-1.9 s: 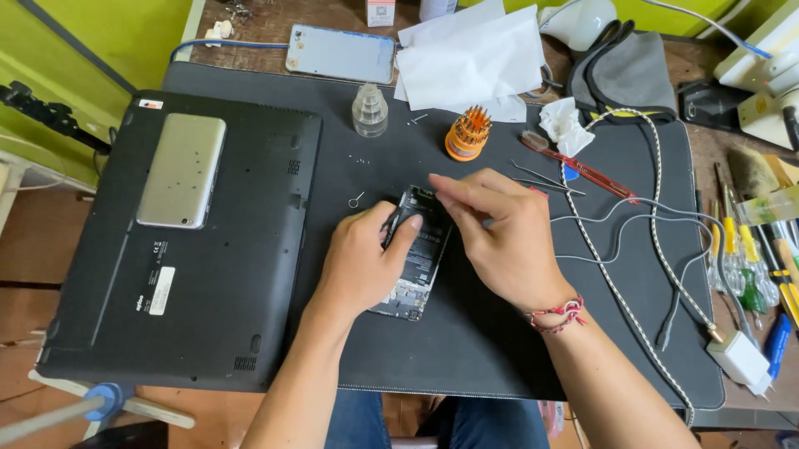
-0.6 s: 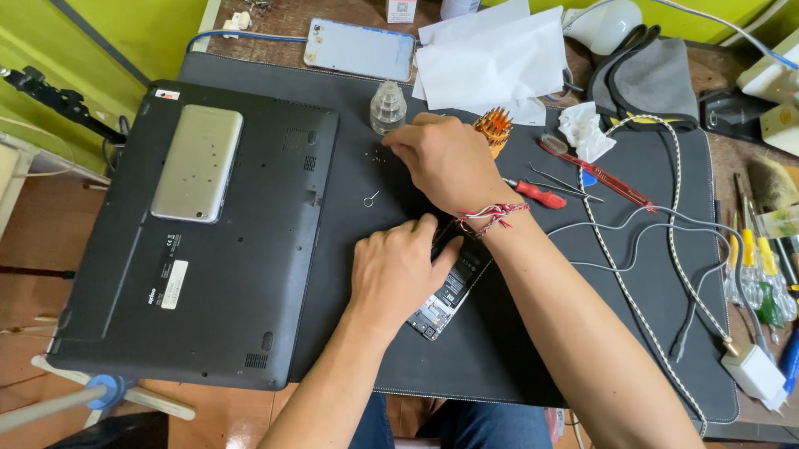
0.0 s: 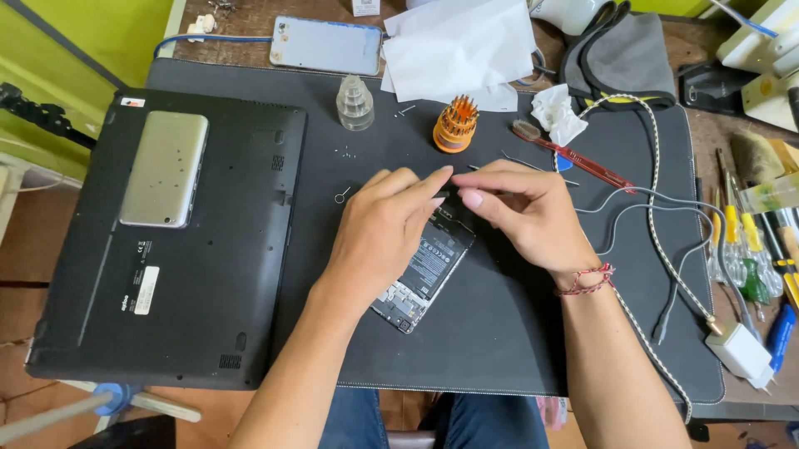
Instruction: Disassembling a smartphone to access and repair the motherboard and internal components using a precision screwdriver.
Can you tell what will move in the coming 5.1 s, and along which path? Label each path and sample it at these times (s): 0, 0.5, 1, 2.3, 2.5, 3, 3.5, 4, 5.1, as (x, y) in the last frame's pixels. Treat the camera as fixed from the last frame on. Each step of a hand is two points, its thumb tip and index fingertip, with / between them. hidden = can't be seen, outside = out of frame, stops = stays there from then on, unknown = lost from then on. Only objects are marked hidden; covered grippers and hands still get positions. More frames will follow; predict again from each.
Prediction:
thin black precision screwdriver: (447, 188) (462, 181) (458, 187) hidden hidden hidden hidden hidden hidden
left hand: (432, 197)/(452, 175) (434, 202)/(456, 171) (434, 241)/(432, 204) (436, 242)/(437, 206) stops
right hand: (466, 198)/(457, 181) (480, 174)/(477, 173) (464, 183)/(464, 175) (441, 196)/(444, 198) (443, 192)/(445, 199) (444, 195)/(443, 202) (440, 193)/(444, 198) (449, 188)/(446, 189) (440, 193)/(445, 185)

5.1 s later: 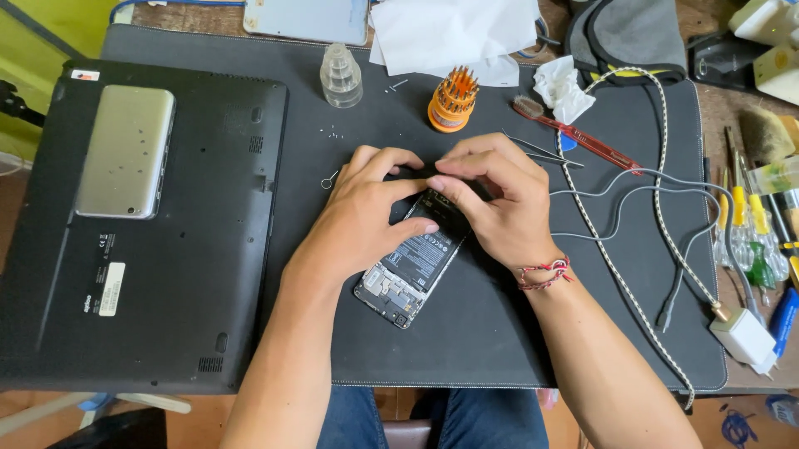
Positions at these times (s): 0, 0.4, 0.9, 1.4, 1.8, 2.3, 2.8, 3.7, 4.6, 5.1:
left hand: (429, 230)/(431, 192) (428, 230)/(431, 192) (428, 230)/(428, 194) (430, 172)/(451, 153) (440, 171)/(457, 168) (441, 169)/(460, 160) (436, 164)/(450, 155) (432, 166)/(448, 158) (436, 167)/(445, 157) (429, 163)/(451, 154)
right hand: (434, 175)/(439, 166) (436, 173)/(440, 168) (446, 169)/(441, 166) (443, 175)/(443, 163) (504, 157)/(487, 146) (486, 168)/(465, 167) (480, 177)/(459, 176) (446, 208)/(438, 192) (441, 214)/(438, 196) (441, 213)/(438, 194)

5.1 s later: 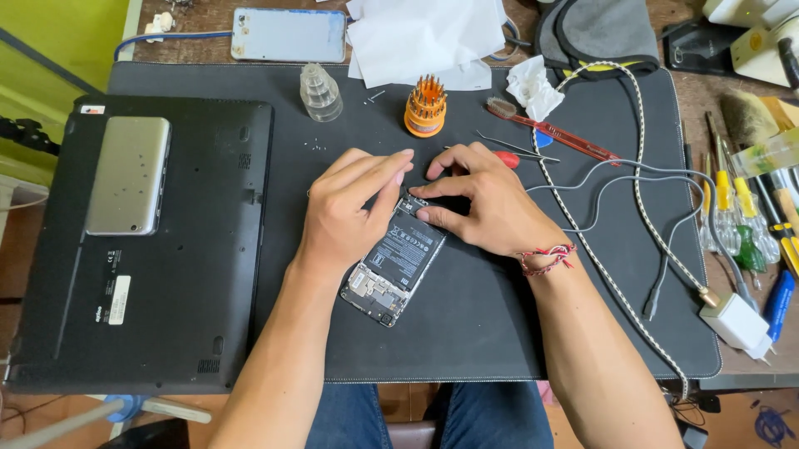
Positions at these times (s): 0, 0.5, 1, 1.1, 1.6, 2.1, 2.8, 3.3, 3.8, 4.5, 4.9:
thin black precision screwdriver: (401, 183) (392, 177) (397, 181) (397, 180) (396, 181) (388, 177) (372, 169) (382, 172) stops
left hand: (398, 168)/(416, 158) (389, 160)/(396, 151) (397, 163)/(404, 156) (397, 164)/(404, 155) (397, 163)/(404, 154) (387, 157)/(392, 146) (375, 155)/(378, 142) (392, 162)/(397, 150) stops
right hand: (420, 214)/(417, 197) (419, 215)/(416, 197) (418, 214)/(415, 197) (418, 214)/(415, 197) (419, 214)/(414, 197) (418, 215)/(415, 196) (419, 188)/(412, 185) stops

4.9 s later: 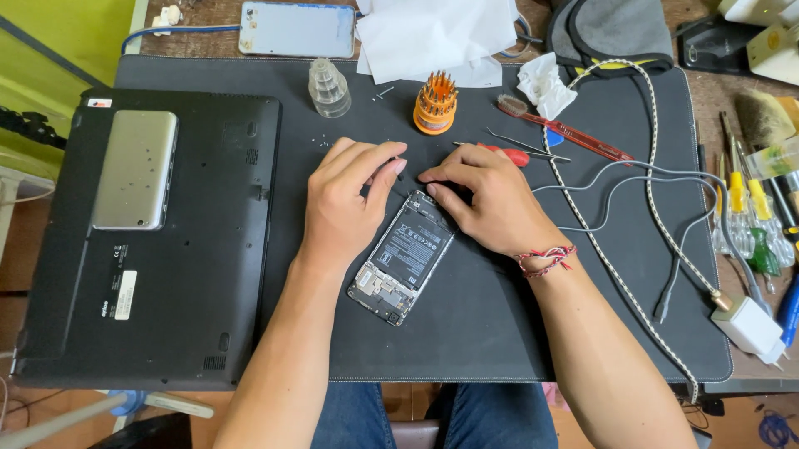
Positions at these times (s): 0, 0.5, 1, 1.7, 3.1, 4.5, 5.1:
thin black precision screwdriver: (391, 168) (388, 167) (365, 152) (353, 152) (351, 139) (414, 173) (415, 176)
left hand: (398, 158)/(405, 146) (394, 156)/(401, 144) (367, 141)/(373, 128) (350, 136)/(353, 124) (353, 134)/(338, 127) (411, 161)/(412, 151) (414, 160)/(424, 158)
right hand: (428, 188)/(421, 182) (429, 188)/(421, 182) (406, 203)/(404, 195) (395, 200)/(406, 198) (435, 165)/(428, 169) (436, 209)/(432, 187) (436, 209)/(431, 187)

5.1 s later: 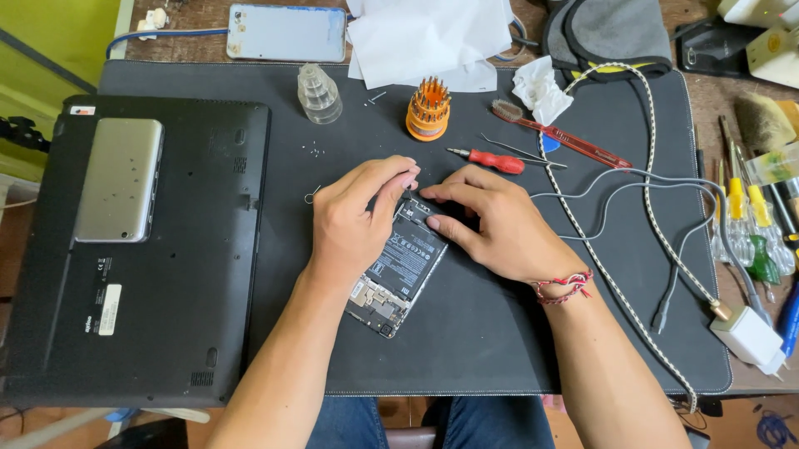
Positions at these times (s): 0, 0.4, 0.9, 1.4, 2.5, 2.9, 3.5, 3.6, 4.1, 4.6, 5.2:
thin black precision screwdriver: (407, 186) (406, 186) (405, 186) (409, 188) (425, 176) (399, 183) (396, 189) (402, 182) hidden hidden hidden
left hand: (406, 170)/(415, 167) (399, 170)/(418, 168) (396, 171)/(419, 172) (408, 181)/(421, 177) (420, 178)/(418, 174) (402, 183)/(410, 181) (401, 190)/(409, 182) (405, 187)/(415, 166) (418, 180)/(405, 184) (426, 175)/(393, 189) (423, 185)/(409, 193)
right hand: (429, 218)/(424, 195) (429, 218)/(424, 195) (428, 218)/(423, 195) (431, 211)/(422, 192) (444, 171)/(445, 152) (412, 178)/(420, 172) (414, 183)/(415, 177) (432, 186)/(425, 166) (472, 179)/(457, 170) (463, 184)/(447, 178) (428, 183)/(434, 174)

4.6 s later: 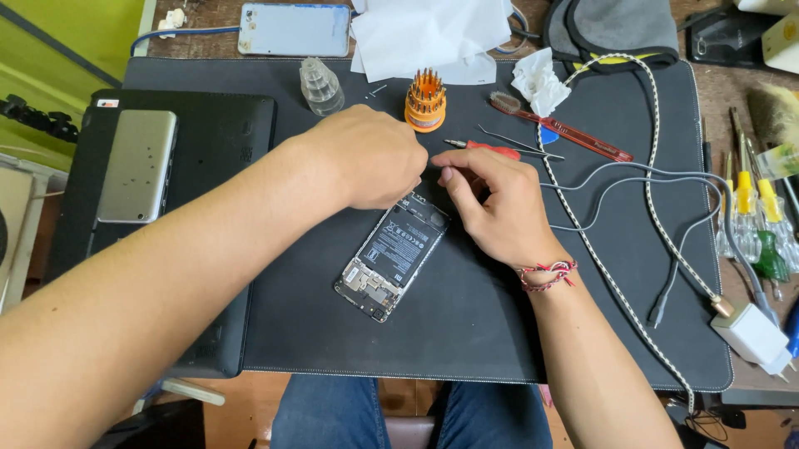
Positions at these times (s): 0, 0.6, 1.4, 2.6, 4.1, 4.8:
left hand: (417, 164)/(386, 177) (414, 173)/(401, 181) (392, 175)/(410, 143) (405, 163)/(414, 148) (404, 159)/(416, 149) (396, 157)/(414, 145)
right hand: (451, 171)/(435, 165) (415, 169)/(420, 160) (405, 164)/(403, 156) (454, 158)/(440, 151) stops

